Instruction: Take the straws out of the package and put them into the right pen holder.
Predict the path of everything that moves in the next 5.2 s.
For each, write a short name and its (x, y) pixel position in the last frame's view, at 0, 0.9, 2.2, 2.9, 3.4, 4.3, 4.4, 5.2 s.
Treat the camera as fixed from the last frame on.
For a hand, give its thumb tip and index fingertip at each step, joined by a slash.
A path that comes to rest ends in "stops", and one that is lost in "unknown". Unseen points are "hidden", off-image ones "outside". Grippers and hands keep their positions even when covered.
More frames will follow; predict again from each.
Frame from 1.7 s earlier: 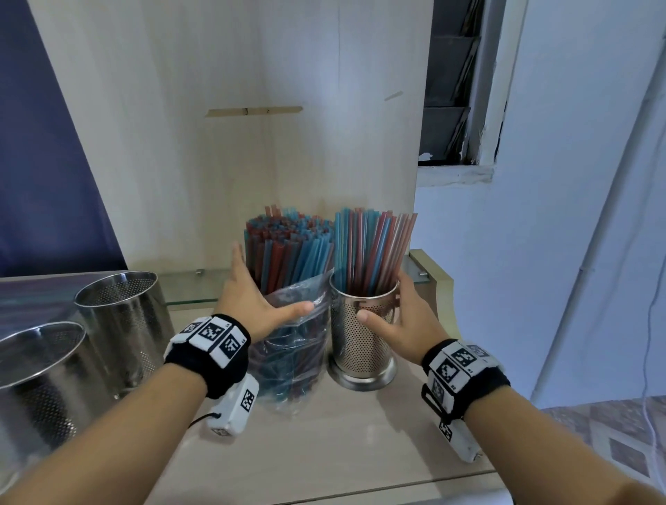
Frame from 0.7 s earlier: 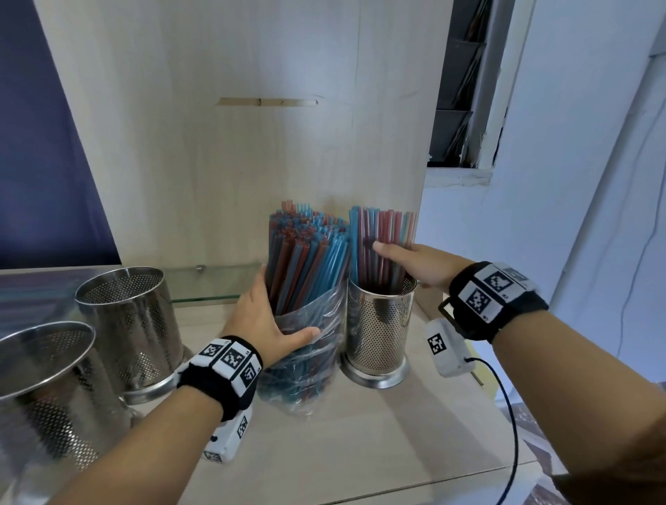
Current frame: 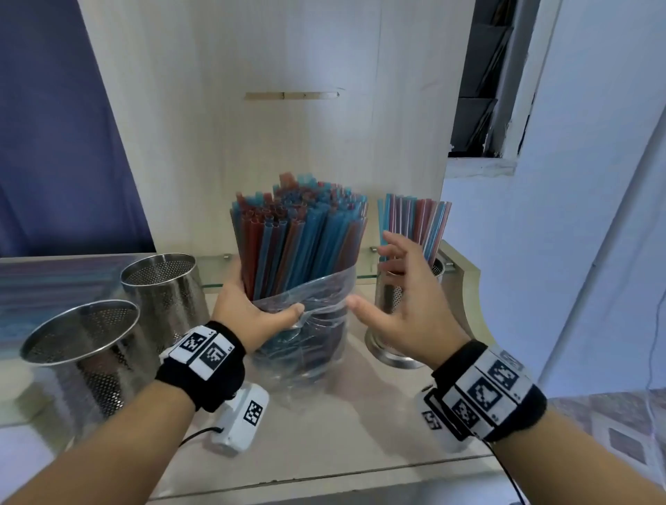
clear plastic package of red and blue straws: (300, 286) (310, 300) (314, 301) (313, 307) (318, 301) (306, 307) (305, 305) (310, 304)
bunch of red and blue straws: hidden hidden hidden hidden hidden (345, 289) (346, 285) (408, 184)
left hand: (298, 304)/(267, 279) (295, 313)/(270, 262) (300, 254)/(253, 226) (322, 333)/(274, 261) (319, 327)/(264, 261) (312, 323)/(258, 262) stops
right hand: (343, 298)/(380, 227) (327, 314)/(345, 255) (310, 299)/(351, 234) (319, 291)/(334, 255) (332, 288)/(346, 252) (332, 264)/(334, 266) (335, 261)/(336, 269) (413, 120)/(412, 145)

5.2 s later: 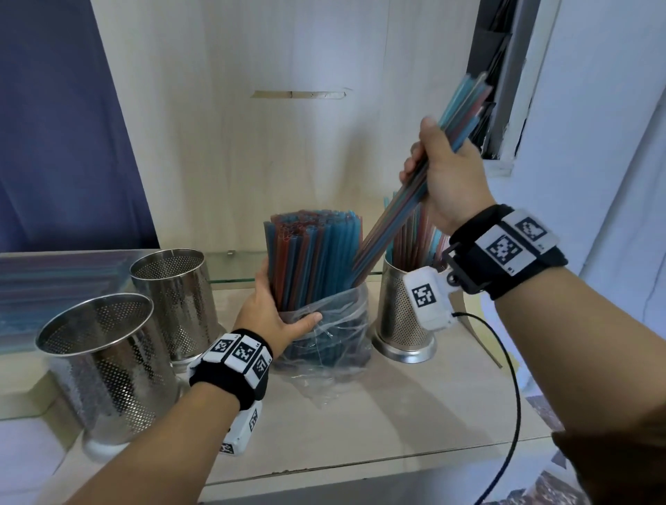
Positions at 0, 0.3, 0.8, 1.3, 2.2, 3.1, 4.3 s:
clear plastic package of red and blue straws: (318, 299) (321, 297) (322, 297) (322, 295) (323, 295) (320, 295) (312, 279)
bunch of red and blue straws: (418, 182) (475, 151) (427, 234) (414, 255) hidden hidden hidden
left hand: (319, 316)/(271, 259) (318, 315)/(275, 259) (319, 316)/(276, 263) (318, 316)/(276, 262) (318, 315)/(277, 264) (317, 315)/(275, 266) (317, 287)/(287, 259)
right hand: (425, 120)/(424, 144) (478, 86)/(475, 116) (414, 189)/(414, 206) (403, 205)/(447, 154) (444, 206)/(468, 189) (376, 275)/(382, 247) (386, 293)/(423, 250)

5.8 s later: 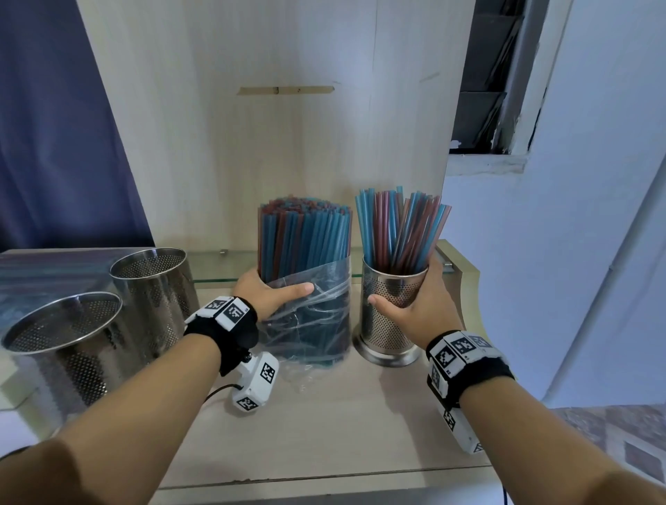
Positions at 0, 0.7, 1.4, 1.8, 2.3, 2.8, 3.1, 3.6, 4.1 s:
bunch of red and blue straws: hidden hidden hidden (252, 271) (233, 214) (178, 113) (220, 200) (283, 316) (332, 133)
left hand: (317, 283)/(280, 276) (304, 271)/(249, 248) (273, 249)/(252, 248) (267, 236)/(250, 240) (242, 161)/(216, 159) (166, 42)/(191, 83) (221, 128)/(227, 162) (305, 281)/(299, 283) (359, 95)/(346, 114)

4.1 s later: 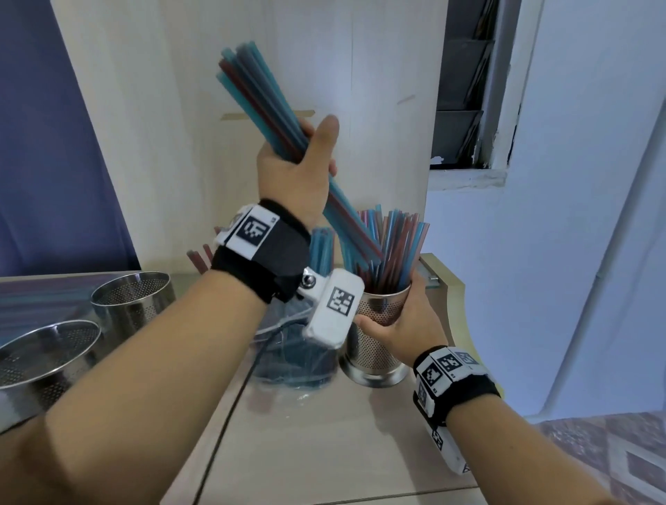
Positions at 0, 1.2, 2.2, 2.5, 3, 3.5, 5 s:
clear plastic package of red and blue straws: (297, 312) (297, 312) (297, 312) (297, 312) (292, 303) (272, 309) (273, 327)
bunch of red and blue straws: (305, 158) (390, 261) hidden hidden hidden hidden hidden
left hand: (329, 122)/(317, 140) (415, 269)/(339, 192) (342, 226)/(279, 179) (264, 259)/(160, 245) (310, 303)/(252, 249) (277, 327)/(241, 278) (291, 353)/(250, 272)
right hand: (354, 319)/(394, 268) (355, 322)/(394, 273) (356, 322)/(393, 268) (361, 321)/(397, 267) (358, 320)/(398, 263) (359, 319)/(399, 265) (267, 335)/(324, 235)

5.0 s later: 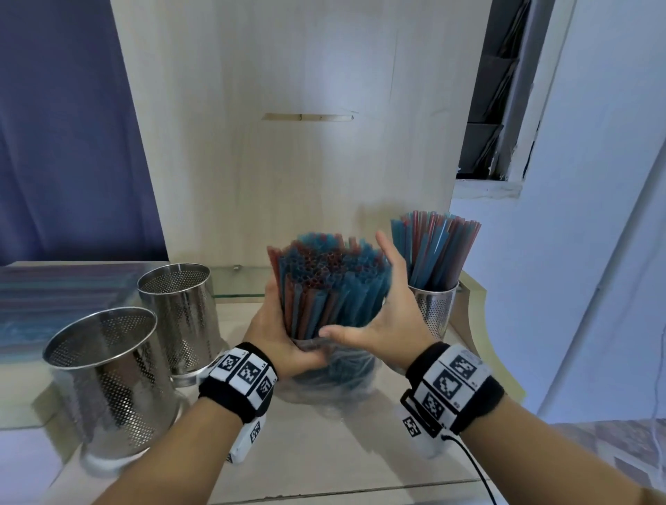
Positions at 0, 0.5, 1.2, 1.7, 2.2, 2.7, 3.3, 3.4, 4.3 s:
bunch of blue straws: hidden (359, 303) (362, 307) (365, 285) (376, 248) (443, 190) (510, 181) (492, 192) (428, 264)
left hand: (333, 347)/(293, 268) (333, 335)/(280, 267) (331, 333)/(279, 267) (329, 332)/(276, 267) (329, 333)/(277, 268) (328, 331)/(279, 267) (326, 330)/(282, 273) stops
right hand: (323, 329)/(375, 237) (340, 287)/(359, 262) (351, 271)/(356, 271) (362, 240)/(357, 235) (370, 186)/(372, 183) (457, 124)/(462, 122) (529, 112)/(536, 110) (510, 121)/(517, 117) (429, 199)/(436, 204)

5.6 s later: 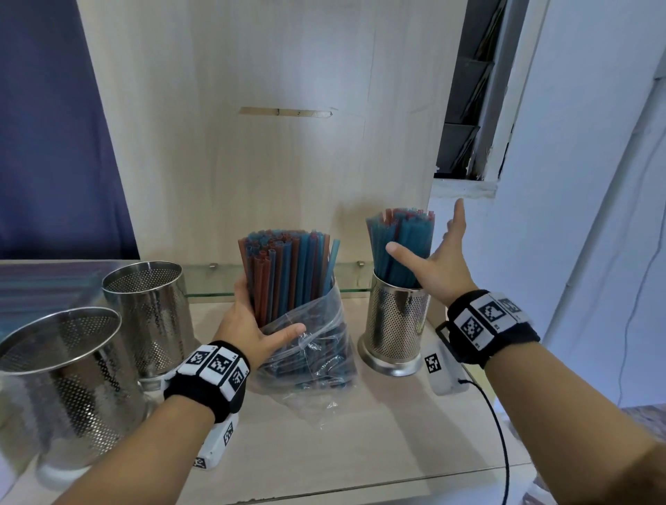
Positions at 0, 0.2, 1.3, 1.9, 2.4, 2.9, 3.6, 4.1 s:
clear plastic package of red and blue straws: (299, 311) (298, 311) (298, 311) (297, 312) (301, 312) (292, 294) (287, 289) (293, 295)
left hand: (301, 327)/(253, 272) (301, 326)/(253, 273) (301, 326)/(252, 274) (301, 325)/(252, 273) (302, 329)/(262, 273) (305, 312)/(266, 272) (298, 281)/(260, 258) (309, 291)/(273, 266)
right hand: (393, 245)/(458, 204) (378, 256)/(440, 206) (428, 262)/(441, 243) (395, 286)/(441, 251) (376, 313)/(416, 262) stops

